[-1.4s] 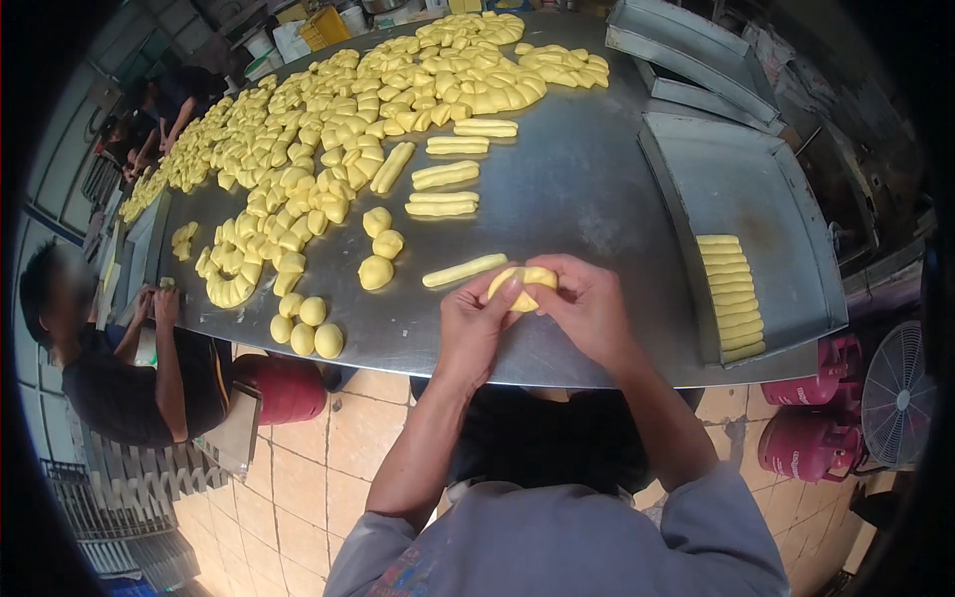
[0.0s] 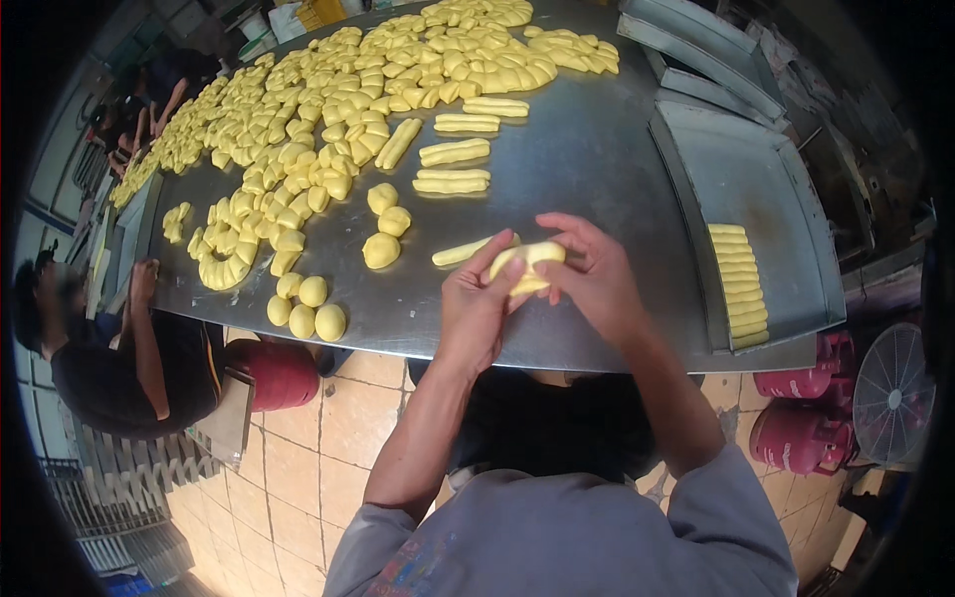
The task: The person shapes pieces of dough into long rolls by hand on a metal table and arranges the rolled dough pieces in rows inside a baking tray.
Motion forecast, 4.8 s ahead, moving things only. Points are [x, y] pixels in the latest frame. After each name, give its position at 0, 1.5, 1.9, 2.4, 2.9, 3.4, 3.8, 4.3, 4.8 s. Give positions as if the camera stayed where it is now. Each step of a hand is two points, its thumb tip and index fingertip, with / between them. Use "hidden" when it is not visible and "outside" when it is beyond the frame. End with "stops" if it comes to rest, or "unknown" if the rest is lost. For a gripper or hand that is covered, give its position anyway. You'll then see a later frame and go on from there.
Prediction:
hand-shaped yellow dough roll: [525, 267] [522, 313] [524, 311] [524, 314] [516, 310] [516, 311] [516, 307] [517, 306] [513, 294]
left hand: [517, 253]/[517, 237] [505, 314]/[473, 291] [508, 315]/[472, 288] [508, 329]/[459, 303] [481, 312]/[440, 301] [499, 320]/[446, 301] [498, 310]/[445, 300] [506, 303]/[455, 292] [494, 290]/[450, 276]
right hand: [541, 268]/[534, 246] [552, 312]/[553, 296] [544, 296]/[564, 255] [544, 305]/[565, 232] [555, 289]/[567, 245] [540, 295]/[554, 268] [542, 291]/[564, 228] [531, 298]/[546, 233] [531, 268]/[553, 231]

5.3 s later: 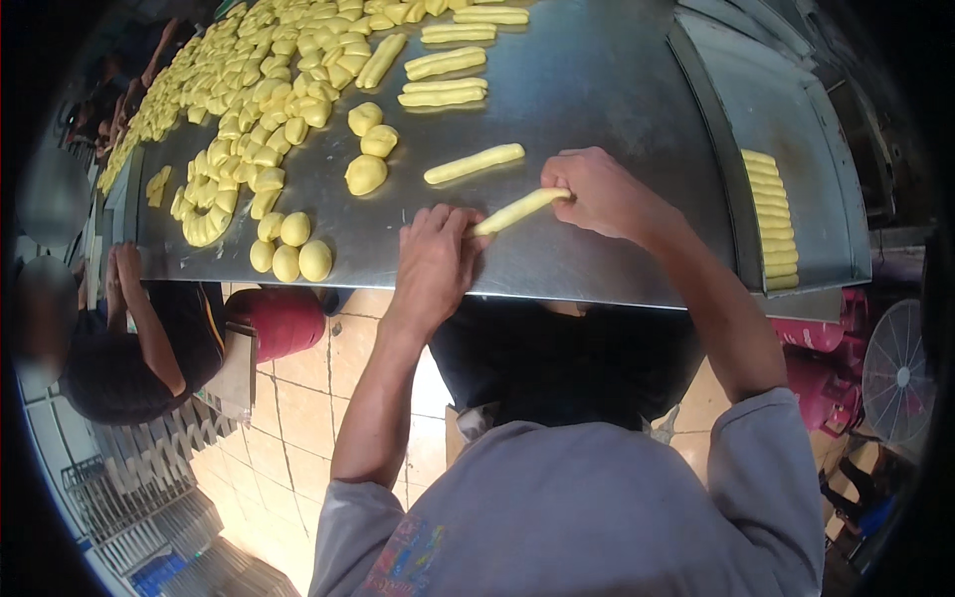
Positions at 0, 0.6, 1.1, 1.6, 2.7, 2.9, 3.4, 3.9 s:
hand-shaped yellow dough roll: [518, 210] [509, 206] [500, 208] [500, 208] [500, 208] [499, 207] [488, 167] [486, 164]
yellow dough roll: [475, 163] [475, 163] [477, 168] [491, 178] [493, 180] [490, 194] stops
left hand: [484, 241]/[476, 220] [473, 236]/[467, 215] [450, 194]/[429, 171] [459, 195]/[454, 179] [447, 215]/[436, 197] [461, 229]/[447, 213] [449, 192]/[439, 179] [451, 184]/[445, 173]
right hand: [554, 201]/[552, 187] [554, 203]/[549, 188] [539, 164]/[534, 144] [537, 168]/[531, 151] [548, 178]/[542, 159] [548, 207]/[543, 189] [548, 166]/[540, 150] [544, 151]/[540, 138]

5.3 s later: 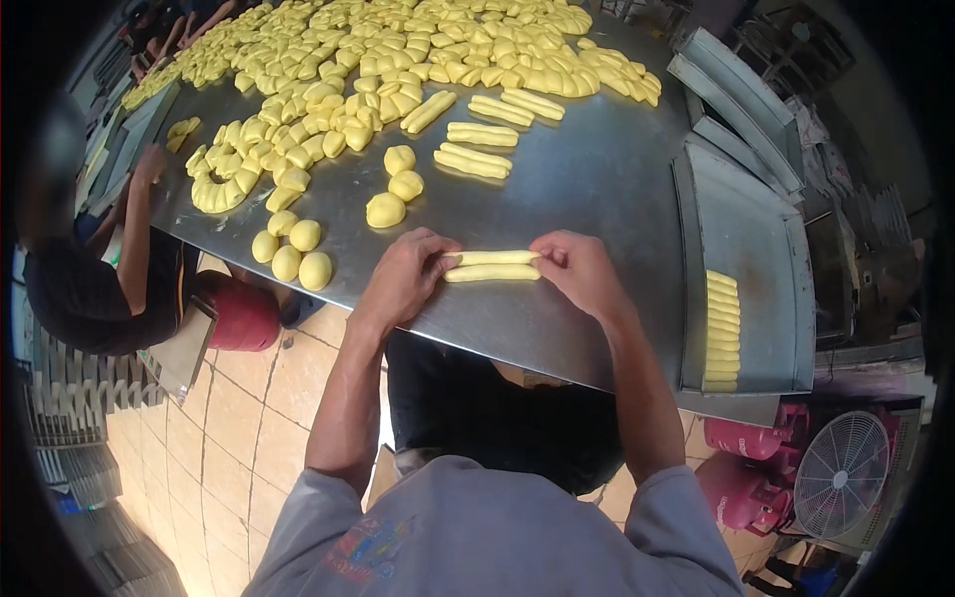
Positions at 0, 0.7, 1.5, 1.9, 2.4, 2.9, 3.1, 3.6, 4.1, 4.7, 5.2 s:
hand-shaped yellow dough roll: [494, 257] [497, 265] [726, 247] [779, 321] [736, 308] [691, 261] [670, 271] [659, 282] stops
yellow dough roll: [492, 273] [499, 277] [748, 277] [781, 336] [743, 325] [696, 278] [670, 284] [658, 292] stops
metal baking tray: [746, 269] [746, 269] [746, 269] [738, 278] [711, 332] [705, 323] stops
left hand: [455, 260]/[454, 252] [476, 291]/[477, 254] [590, 247]/[574, 226] [683, 330]/[678, 274] [633, 327]/[620, 250] [654, 261]/[649, 250] [635, 264]/[636, 257] [622, 267]/[623, 262] [633, 272]/[645, 267] [512, 217]/[507, 188] [440, 245]/[437, 230]
right hand: [540, 263]/[538, 251] [532, 283]/[524, 261] [744, 246]/[732, 223] [804, 330]/[804, 316] [757, 309]/[752, 294] [719, 273]/[716, 264] [686, 281]/[684, 272] [675, 299]/[673, 285] [683, 298]/[668, 283] [668, 252]/[654, 236] [500, 173]/[509, 164]

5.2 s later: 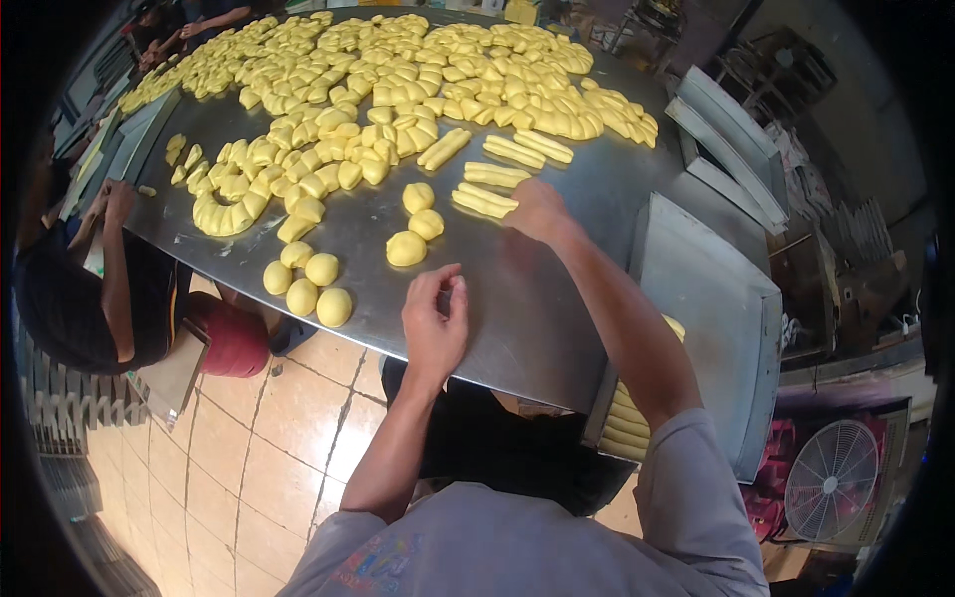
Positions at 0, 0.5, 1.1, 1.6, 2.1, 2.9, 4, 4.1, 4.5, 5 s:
pair of dough rolls: [483, 201] [548, 203] [664, 299] [654, 299] stops
pair of dough rolls: [495, 175] [495, 175] [495, 175] [495, 175] [495, 175] [495, 175] [547, 161] [584, 182] [685, 260] [666, 285]
left hand: [458, 285]/[455, 270] [520, 199]/[523, 197] [641, 286]/[644, 276] [624, 285]/[617, 276] [544, 272]/[542, 251] [481, 302]/[478, 285] [481, 205]/[471, 192] [537, 190]/[547, 186] [650, 245]/[655, 233] [625, 263]/[625, 258]
right hand: [509, 214]/[516, 204] [569, 182]/[564, 171] [677, 299]/[672, 292] [670, 309]/[665, 302] [650, 289]/[632, 280] [645, 276]/[644, 272] [553, 147]/[552, 136] [596, 164]/[592, 152] [697, 258]/[694, 248] [674, 287]/[667, 279]

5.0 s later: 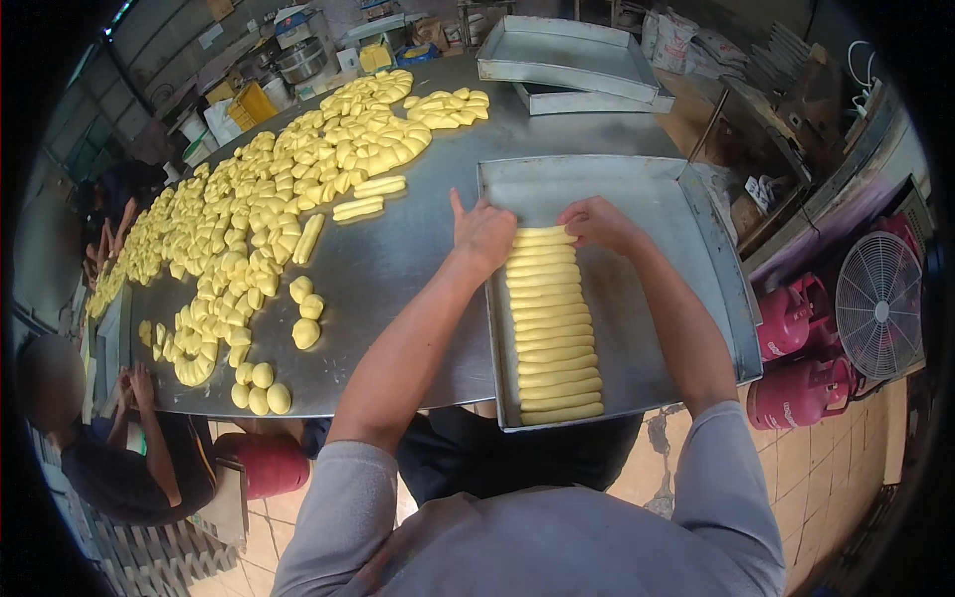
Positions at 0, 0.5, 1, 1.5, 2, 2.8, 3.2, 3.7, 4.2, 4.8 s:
pair of dough rolls: [358, 209] [358, 209] [358, 209] [366, 206] [334, 201] [530, 213] [534, 218] [540, 223] [529, 220] [529, 220]
left hand: [503, 238]/[505, 233] [499, 221]/[506, 191] [354, 371]/[344, 357] [361, 363]/[351, 351] [346, 337]/[332, 323] [508, 211]/[510, 204] [502, 217]/[500, 217] [511, 237]/[519, 217] [373, 320]/[361, 298] [374, 356]/[368, 346]
right hand: [567, 229]/[559, 226] [570, 231]/[556, 221] [482, 175]/[464, 171] [391, 202]/[396, 192] [350, 181]/[351, 171] [553, 210]/[546, 203] [554, 214]/[547, 208] [566, 224]/[551, 220] [542, 199]/[525, 199] [414, 183]/[422, 177]

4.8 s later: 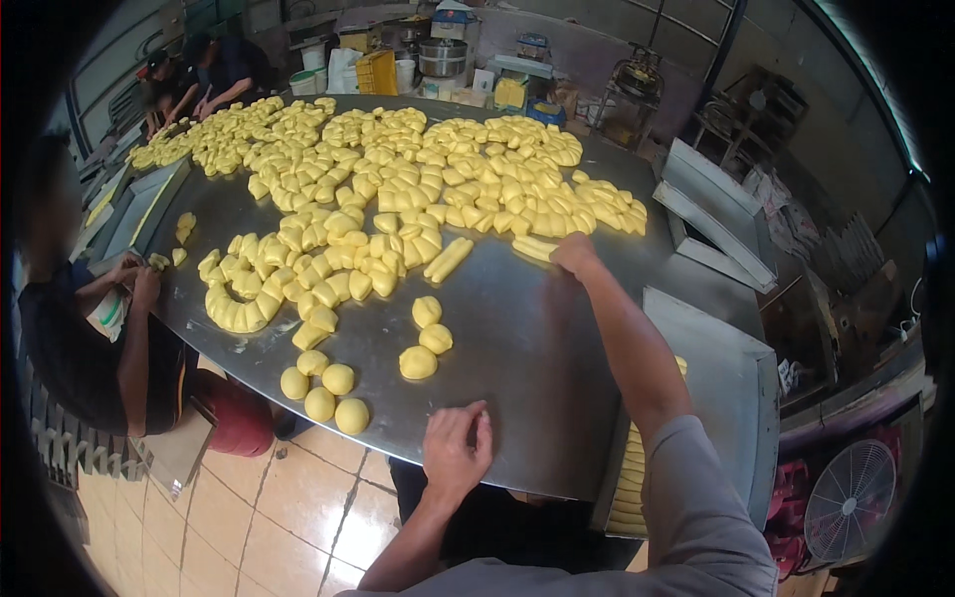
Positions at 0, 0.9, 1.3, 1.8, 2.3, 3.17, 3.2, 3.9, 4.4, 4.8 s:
pair of dough rolls: [537, 249] [669, 298] [656, 332] [655, 338] [645, 335] hidden hidden hidden hidden hidden
small yellow dough piece: hidden hidden hidden hidden hidden hidden hidden hidden [355, 283] [472, 330]
left hand: [483, 418]/[481, 406] [639, 283]/[635, 282] [635, 322]/[633, 318] [634, 330]/[631, 325] [635, 367]/[618, 327] [507, 404]/[496, 383] [493, 405]/[483, 386] [487, 415]/[485, 406] [483, 413]/[479, 401] [460, 379]/[454, 354]
right hand: [551, 257]/[558, 253] [689, 294]/[683, 280] [670, 331]/[665, 324] [671, 340]/[661, 331] [673, 335]/[661, 323] [544, 285]/[541, 275] [529, 287]/[526, 277] [398, 300]/[387, 282] [365, 286]/[357, 281] [482, 332]/[479, 319]

